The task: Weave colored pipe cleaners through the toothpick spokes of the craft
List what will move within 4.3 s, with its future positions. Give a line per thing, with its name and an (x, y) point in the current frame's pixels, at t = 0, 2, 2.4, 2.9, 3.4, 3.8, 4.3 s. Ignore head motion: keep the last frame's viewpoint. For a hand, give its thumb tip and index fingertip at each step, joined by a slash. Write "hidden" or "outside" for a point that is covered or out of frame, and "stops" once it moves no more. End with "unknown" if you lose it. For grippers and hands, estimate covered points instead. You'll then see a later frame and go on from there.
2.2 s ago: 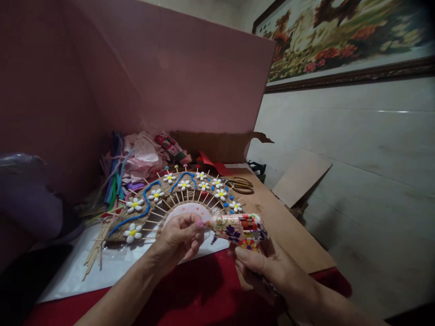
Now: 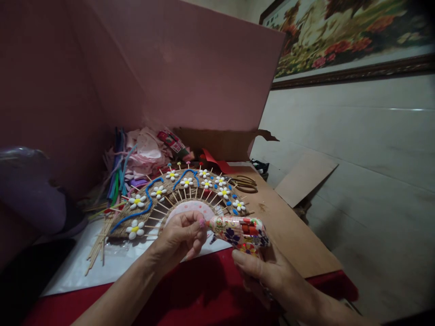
floral-patterned hot glue gun: (247, 236) (277, 197) (273, 215) (276, 219) stops
small pink pipe cleaner piece: (203, 224) (197, 216) (194, 215) (146, 156) hidden hidden hidden
left hand: (206, 222)/(200, 230) (201, 223)/(196, 225) (199, 219)/(194, 222) (151, 162)/(147, 165) (147, 171)/(137, 174) (150, 177)/(140, 177) (150, 178)/(141, 176)
right hand: (233, 251)/(248, 280) (274, 202)/(273, 199) (275, 221)/(269, 207) (204, 223)/(200, 219) (171, 236)/(170, 230) (173, 238)/(168, 227) (172, 239)/(168, 225)

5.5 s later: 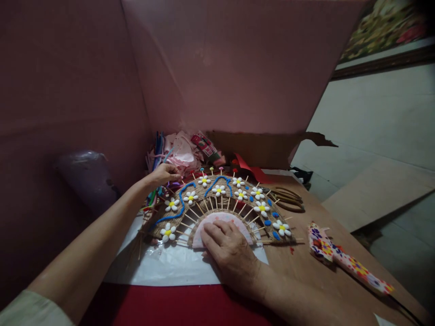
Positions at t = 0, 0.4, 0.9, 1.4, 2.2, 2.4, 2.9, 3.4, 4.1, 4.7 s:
left hand: (184, 179)/(180, 178) (185, 177)/(181, 179) (184, 177)/(181, 179) (187, 173)/(184, 178) (187, 176)/(183, 178) (187, 176)/(183, 178) (182, 173)/(179, 175) (177, 167)/(174, 173) (170, 172)/(169, 171) (176, 182)/(178, 171)

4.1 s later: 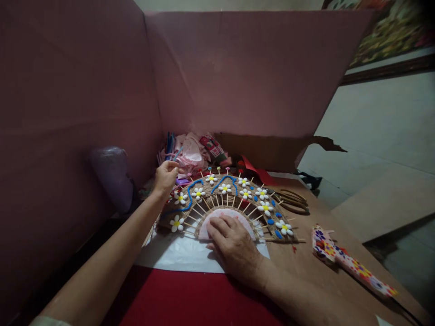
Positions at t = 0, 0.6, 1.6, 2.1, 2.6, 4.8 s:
left hand: (180, 168)/(179, 167) (185, 179)/(187, 168) (171, 162)/(166, 159) (197, 172)/(197, 174) (199, 157)/(198, 161) (180, 180)/(186, 180)

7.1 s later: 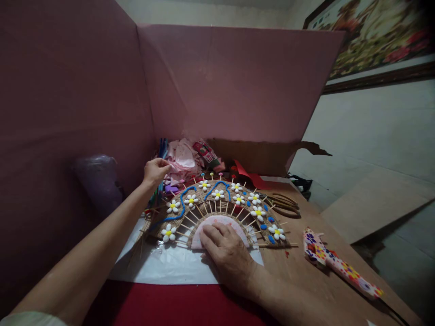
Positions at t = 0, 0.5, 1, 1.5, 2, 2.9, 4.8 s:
left hand: (172, 167)/(170, 166) (183, 187)/(182, 186) (163, 165)/(161, 163) (160, 163)/(159, 163) (177, 183)/(173, 182) (167, 186)/(163, 185) (192, 179)/(191, 176)

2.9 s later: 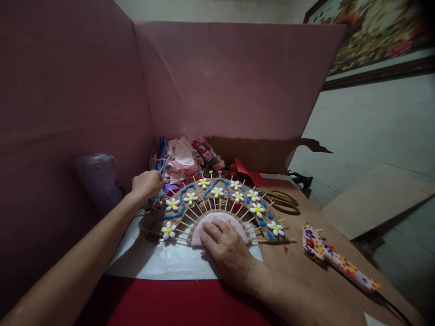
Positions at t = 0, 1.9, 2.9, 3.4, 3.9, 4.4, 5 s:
small pink pipe cleaner piece: hidden hidden hidden (162, 182) (139, 194) (157, 226) (227, 238)
left hand: (167, 185)/(163, 184) (191, 177)/(190, 174) (193, 183)/(191, 181) (165, 165)/(164, 169) (143, 162)/(142, 165) (143, 154)/(139, 161) (140, 173)/(142, 170)
right hand: (203, 251)/(199, 234) (202, 251)/(198, 232) (202, 252)/(198, 234) (203, 251)/(199, 234) (202, 248)/(198, 230) (162, 250)/(174, 204) (251, 254)/(241, 259)

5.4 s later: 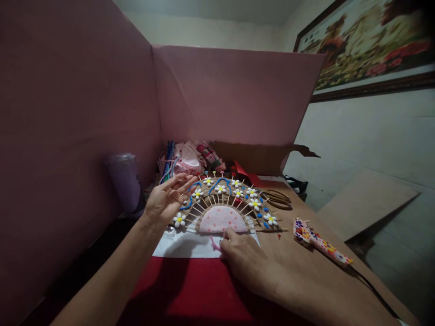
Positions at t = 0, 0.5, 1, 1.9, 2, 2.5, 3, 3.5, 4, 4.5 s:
small pink pipe cleaner piece: (215, 244) (229, 241) stops
left hand: (180, 178)/(184, 176) (217, 191)/(221, 184) (205, 193)/(216, 189) (211, 197)/(232, 201) (212, 197)/(235, 203) (209, 195)/(232, 201) (206, 193)/(226, 196) (206, 192)/(224, 196) (207, 193)/(225, 197) (233, 216)/(230, 216)
right hand: (230, 247)/(226, 252) (222, 194)/(221, 195) (234, 204)/(232, 209) (238, 201)/(234, 204) (236, 203)/(232, 206) (236, 203)/(234, 210) (237, 202)/(233, 210) (241, 199)/(239, 204) (241, 204)/(238, 209) (232, 216)/(223, 212)

